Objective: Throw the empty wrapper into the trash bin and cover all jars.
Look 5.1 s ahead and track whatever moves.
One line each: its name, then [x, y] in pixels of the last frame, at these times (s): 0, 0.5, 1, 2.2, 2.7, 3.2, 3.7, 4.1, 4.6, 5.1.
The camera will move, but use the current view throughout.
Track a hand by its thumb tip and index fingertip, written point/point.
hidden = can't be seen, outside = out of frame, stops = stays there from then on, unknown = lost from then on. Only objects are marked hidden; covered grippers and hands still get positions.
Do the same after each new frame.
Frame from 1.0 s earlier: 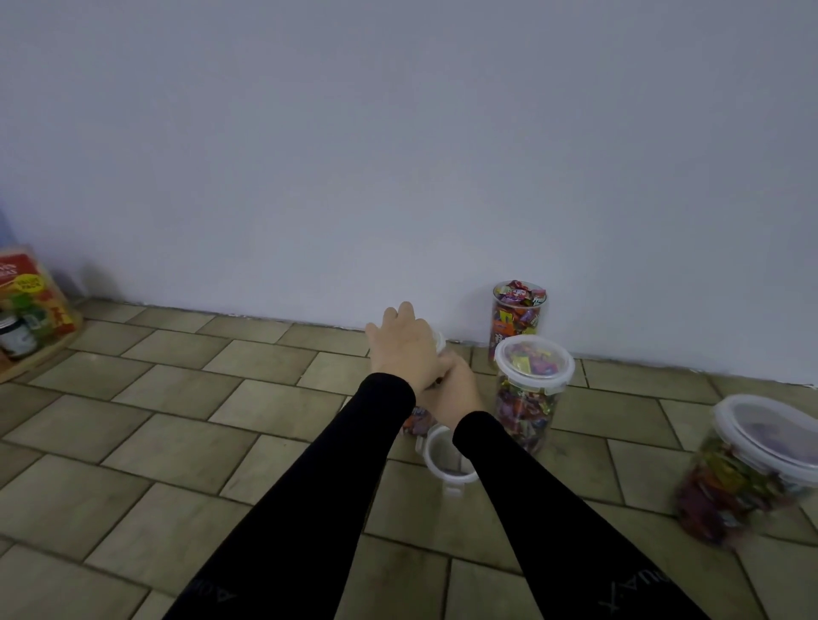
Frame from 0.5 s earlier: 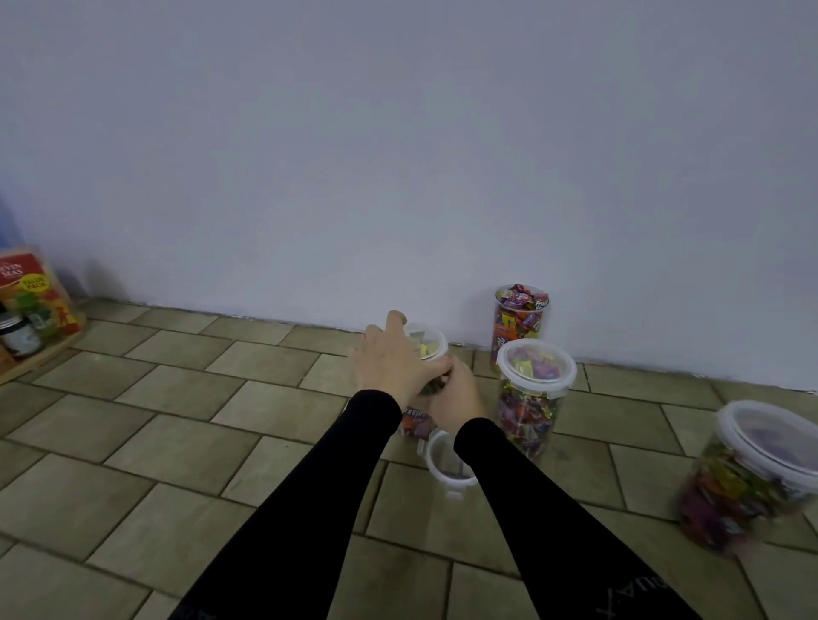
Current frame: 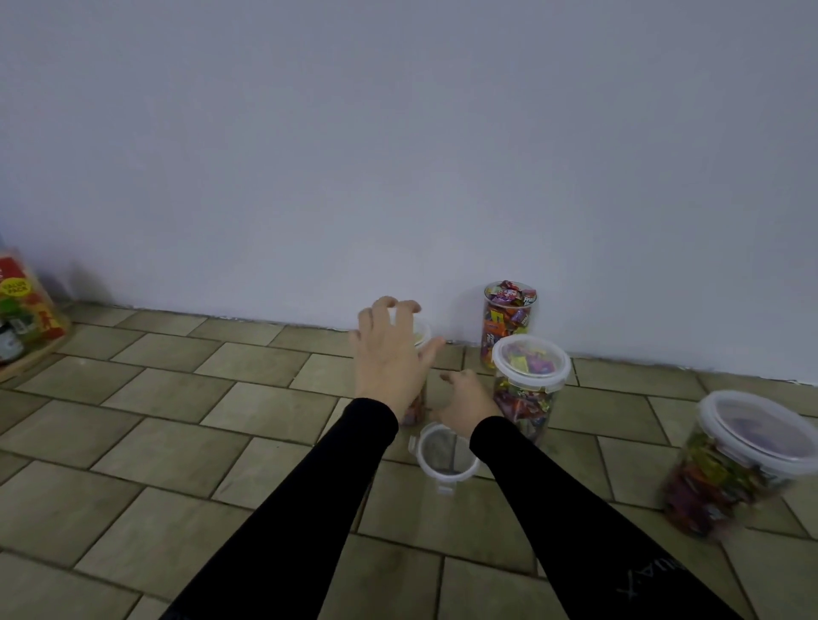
clear jar of red and orange candy: [506, 321] [506, 321] [508, 317] [502, 426] [502, 430] [502, 427] [493, 425] [493, 425] [496, 416] [496, 426]
round clear clip lid: [446, 453] [449, 456] [451, 444] [497, 374] [508, 373] [502, 380] stops
lidded jar with purple candy: [527, 386] [527, 386] [527, 386] [527, 386] [527, 386] [527, 386] [527, 386] [527, 386] [527, 386] [565, 408]
left hand: [439, 339]/[414, 314] [470, 473]/[448, 458] [465, 458]/[443, 457] [476, 327]/[470, 364] [533, 362]/[516, 351] [508, 365]/[474, 332] [505, 375]/[468, 388] [517, 405]/[478, 364] [539, 398]/[481, 362] [477, 441]/[500, 374]
right hand: [435, 414]/[441, 375] [468, 366]/[502, 347] [482, 323]/[536, 310] [468, 438]/[511, 386] [465, 439]/[519, 372] [472, 440]/[551, 382] [462, 439]/[507, 382] [465, 437]/[511, 380] [475, 440]/[503, 399] [559, 378]/[552, 347]

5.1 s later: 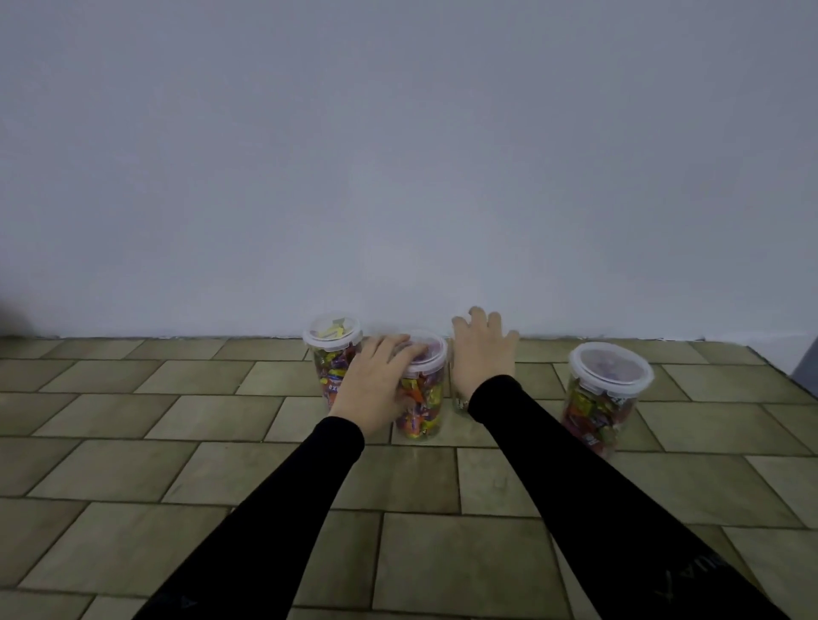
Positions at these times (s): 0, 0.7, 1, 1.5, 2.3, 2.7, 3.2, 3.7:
clear jar of red and orange candy: [421, 394] [423, 327] [422, 313] [416, 317] stops
round clear clip lid: [421, 350] [420, 296] [418, 283] stops
lidded jar with yellow candy: [335, 359] [335, 359] [335, 359] [335, 359] [488, 375] [521, 351] [517, 316] [514, 312]
lidded jar with purple candy: [473, 371] [465, 324] [462, 312] stops
wide lidded jar of mixed candy: [602, 396] [602, 396] [602, 396] [602, 396] [592, 381] [576, 352] [563, 319] [560, 316]
left hand: [405, 408]/[419, 349] [416, 317]/[424, 280] [415, 307]/[422, 271] [373, 337]/[351, 296] [490, 374]/[507, 331] [526, 362]/[536, 337] [525, 316]/[526, 308] [520, 298]/[523, 274]
right hand: [465, 346]/[460, 323] [461, 308]/[454, 280] [455, 302]/[451, 276] [449, 328]/[453, 318] [570, 366]/[577, 323] [571, 333]/[565, 297] [561, 295]/[550, 269] [554, 297]/[547, 268]

